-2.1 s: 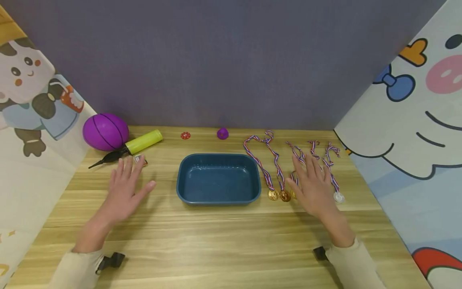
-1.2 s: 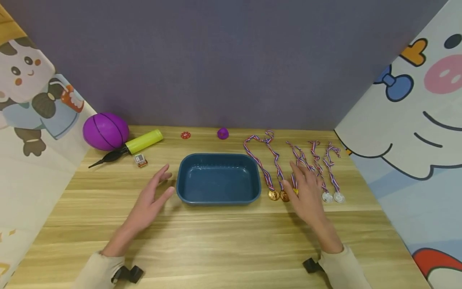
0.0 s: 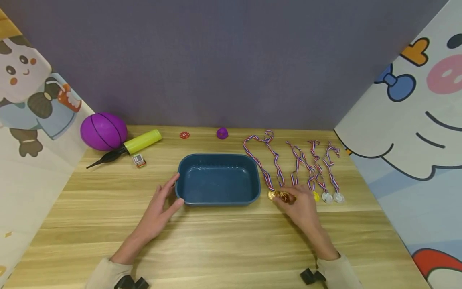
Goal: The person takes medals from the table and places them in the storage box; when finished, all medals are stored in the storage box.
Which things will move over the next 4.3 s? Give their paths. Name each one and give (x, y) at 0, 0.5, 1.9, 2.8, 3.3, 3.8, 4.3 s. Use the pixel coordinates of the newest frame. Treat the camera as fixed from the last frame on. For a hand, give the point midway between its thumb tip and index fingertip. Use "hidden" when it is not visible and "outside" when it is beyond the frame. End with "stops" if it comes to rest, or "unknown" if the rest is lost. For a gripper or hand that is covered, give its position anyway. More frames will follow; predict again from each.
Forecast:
bronze medal with striped ribbon: (273, 195) (273, 196) (277, 185) (289, 154) (295, 136) (305, 121) (311, 111)
right hand: (278, 197) (275, 198) (281, 187) (293, 155) (299, 137) (309, 122) (315, 111)

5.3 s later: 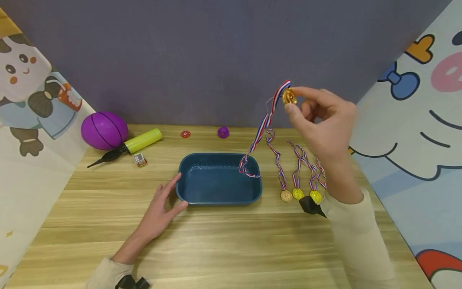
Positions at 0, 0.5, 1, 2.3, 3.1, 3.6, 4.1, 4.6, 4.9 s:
bronze medal with striped ribbon: (289, 97) (250, 141) (228, 165) (199, 192) (196, 195) stops
right hand: (293, 98) (252, 143) (228, 168) (199, 194) (199, 190) (211, 186) (228, 184) (251, 184) (263, 186)

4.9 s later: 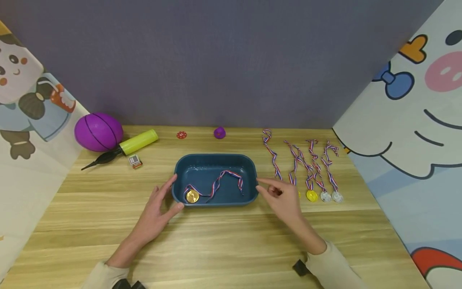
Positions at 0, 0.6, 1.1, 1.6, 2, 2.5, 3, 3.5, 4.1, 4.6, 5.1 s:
bronze medal with striped ribbon: hidden hidden hidden (282, 196) (283, 196) (282, 196) (284, 192) (289, 184) (290, 178) (291, 176) (286, 177)
right hand: (260, 186) (274, 190) (281, 191) (285, 194) (284, 197) (283, 198) (286, 195) (292, 185) (293, 181) (294, 175) (288, 177)

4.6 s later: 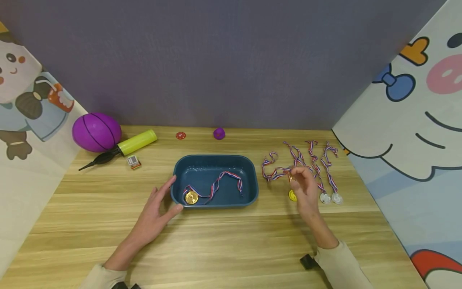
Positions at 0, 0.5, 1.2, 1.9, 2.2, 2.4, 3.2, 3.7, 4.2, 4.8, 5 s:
bronze medal with striped ribbon: (291, 178) (286, 180) (280, 169) (287, 141) (290, 133) (285, 127) (227, 153) (218, 170) (214, 183) (207, 199) (207, 200)
right hand: (294, 178) (288, 180) (283, 169) (289, 139) (291, 131) (286, 124) (228, 152) (218, 171) (212, 186) (208, 194) (210, 191)

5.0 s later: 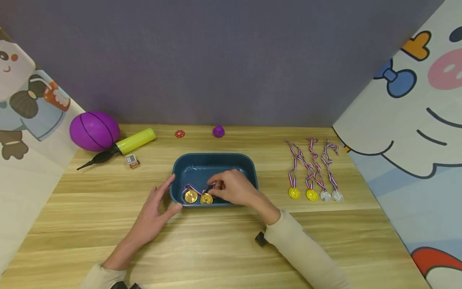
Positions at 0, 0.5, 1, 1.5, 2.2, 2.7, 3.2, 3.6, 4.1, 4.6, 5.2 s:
gold medal with striped ribbon: (294, 193) (294, 193) (294, 193) (294, 193) (294, 193) (294, 193) (292, 194) (290, 195) (294, 189) (300, 188) (298, 185)
right hand: (209, 190) (223, 182) (250, 178) (276, 184) (298, 191) (298, 196) (295, 196) (293, 196) (299, 193) (302, 189) (299, 186)

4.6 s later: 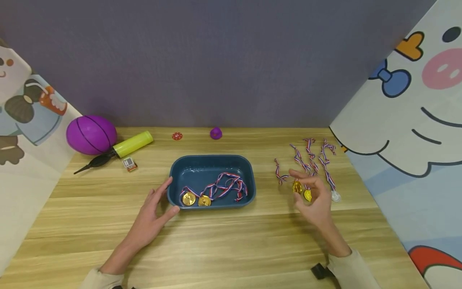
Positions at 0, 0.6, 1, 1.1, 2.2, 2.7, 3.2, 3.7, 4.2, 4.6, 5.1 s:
gold medal with striped ribbon: (297, 188) (295, 185) (290, 179) (288, 178) (279, 152) (254, 138) (227, 151) (223, 168) (221, 183) (219, 187) (217, 192)
right hand: (300, 189) (297, 186) (292, 181) (291, 180) (282, 151) (257, 137) (228, 151) (223, 171) (221, 185) (217, 189) (214, 193)

